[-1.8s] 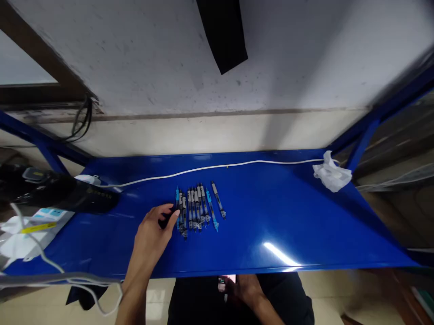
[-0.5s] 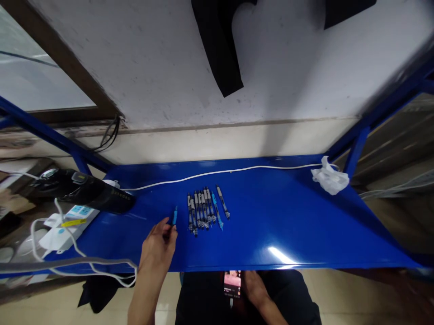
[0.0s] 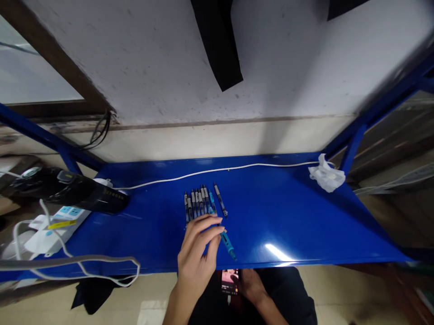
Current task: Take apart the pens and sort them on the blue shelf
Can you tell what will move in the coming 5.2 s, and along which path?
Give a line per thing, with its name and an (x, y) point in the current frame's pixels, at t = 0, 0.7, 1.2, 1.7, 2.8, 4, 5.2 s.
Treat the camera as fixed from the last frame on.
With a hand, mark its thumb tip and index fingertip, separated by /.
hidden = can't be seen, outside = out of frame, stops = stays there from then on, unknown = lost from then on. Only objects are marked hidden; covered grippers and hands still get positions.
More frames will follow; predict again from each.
light blue pen: (227, 242) (222, 221) (237, 217) (235, 217) (237, 220) (263, 236) (235, 177)
left hand: (215, 232)/(225, 230) (219, 229)/(223, 221) (232, 221)/(241, 219) (235, 221)/(237, 207) (241, 223)/(241, 217) (263, 242)/(267, 246) (240, 176)/(239, 169)
right hand: (234, 276)/(234, 265) (233, 270)/(233, 261) (234, 273)/(233, 265) (238, 270)/(233, 262) (239, 271)/(238, 266) (262, 247)/(260, 255) (243, 184)/(237, 184)

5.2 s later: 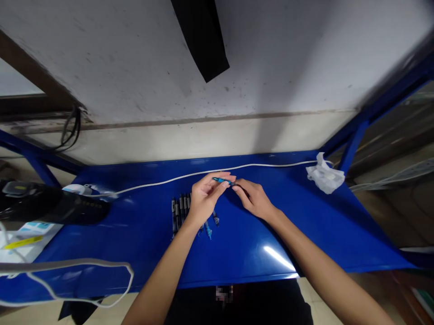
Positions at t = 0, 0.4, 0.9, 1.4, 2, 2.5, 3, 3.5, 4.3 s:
light blue pen: (226, 181) (221, 182) (222, 183) (215, 178) (212, 177) (219, 181) (204, 172) (217, 179) (225, 185)
left hand: (230, 182)/(230, 173) (229, 178)/(222, 182) (226, 182)/(226, 173) (210, 169)/(210, 176) (205, 167)/(208, 175) (231, 183)/(230, 183) (215, 172)/(214, 173) (230, 181)/(228, 181) (239, 189)/(237, 183)
right hand: (235, 189)/(229, 188) (234, 189)/(231, 190) (234, 190)/(228, 186) (236, 187)/(229, 181) (236, 186)/(230, 182) (235, 188)/(229, 186) (237, 184)/(236, 179) (235, 187)/(235, 186) (235, 190)/(238, 188)

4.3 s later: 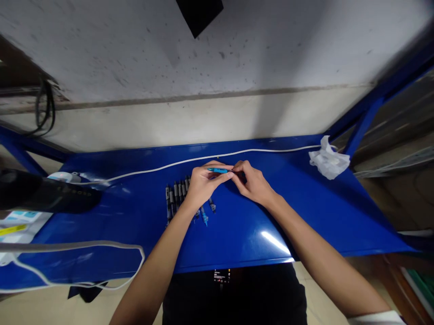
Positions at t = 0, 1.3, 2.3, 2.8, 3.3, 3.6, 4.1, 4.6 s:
light blue pen: (221, 171) (217, 165) (219, 173) (221, 178) (244, 179) (272, 172) (276, 173) (277, 175)
left hand: (236, 174)/(234, 168) (230, 167)/(233, 164) (229, 170)/(229, 166) (229, 172)/(230, 170) (220, 170)/(224, 157) (173, 151)/(196, 152) (173, 152)/(196, 155) (178, 154)/(201, 159)
right hand: (232, 176)/(235, 173) (232, 173)/(229, 173) (230, 174)/(229, 178) (235, 171)/(231, 182) (252, 160)/(254, 167) (279, 144)/(275, 155) (289, 150)/(287, 166) (291, 149)/(288, 166)

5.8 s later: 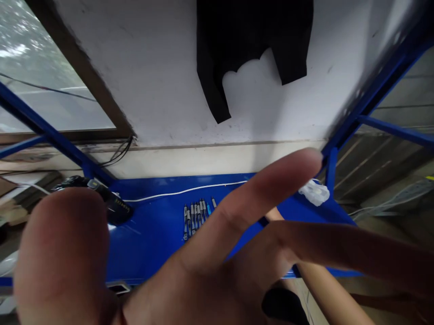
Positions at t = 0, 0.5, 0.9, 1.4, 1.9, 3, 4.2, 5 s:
light blue pen: (260, 193) (259, 200) (256, 205) stops
grey and black pen: (185, 222) (185, 222) (185, 222) (182, 219) (210, 212) (220, 190) (219, 190) (216, 188)

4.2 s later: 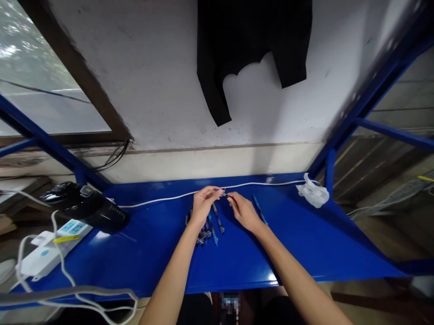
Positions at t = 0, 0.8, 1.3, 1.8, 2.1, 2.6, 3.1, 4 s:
grey and black pen: (220, 194) (217, 192) (206, 187) (211, 188) (222, 191) (199, 183) (214, 187) (223, 192)
left hand: (223, 191)/(222, 190) (219, 187)/(213, 195) (202, 181)/(202, 183) (210, 183)/(210, 184) (229, 194)/(226, 190) (205, 183)/(203, 182) (222, 189)/(219, 186) (230, 195)/(228, 193)
right hand: (230, 200)/(226, 199) (230, 200)/(227, 199) (232, 197)/(229, 198) (232, 198)/(228, 198) (231, 199)/(227, 197) (234, 195)/(235, 192) (230, 198)/(230, 197) (230, 200)/(230, 199)

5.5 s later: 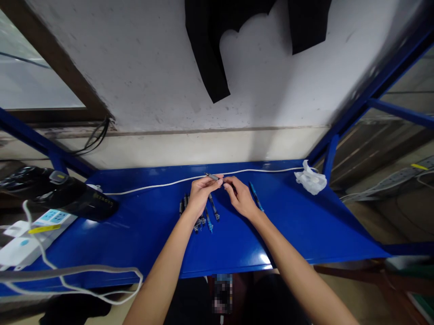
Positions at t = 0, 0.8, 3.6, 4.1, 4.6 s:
grey and black pen: (216, 178) (217, 178) (264, 181) (261, 167) (268, 191)
right hand: (225, 186)/(223, 186) (226, 184)/(224, 189) (280, 171)/(276, 182) (279, 164)/(266, 169) (259, 205)/(259, 191)

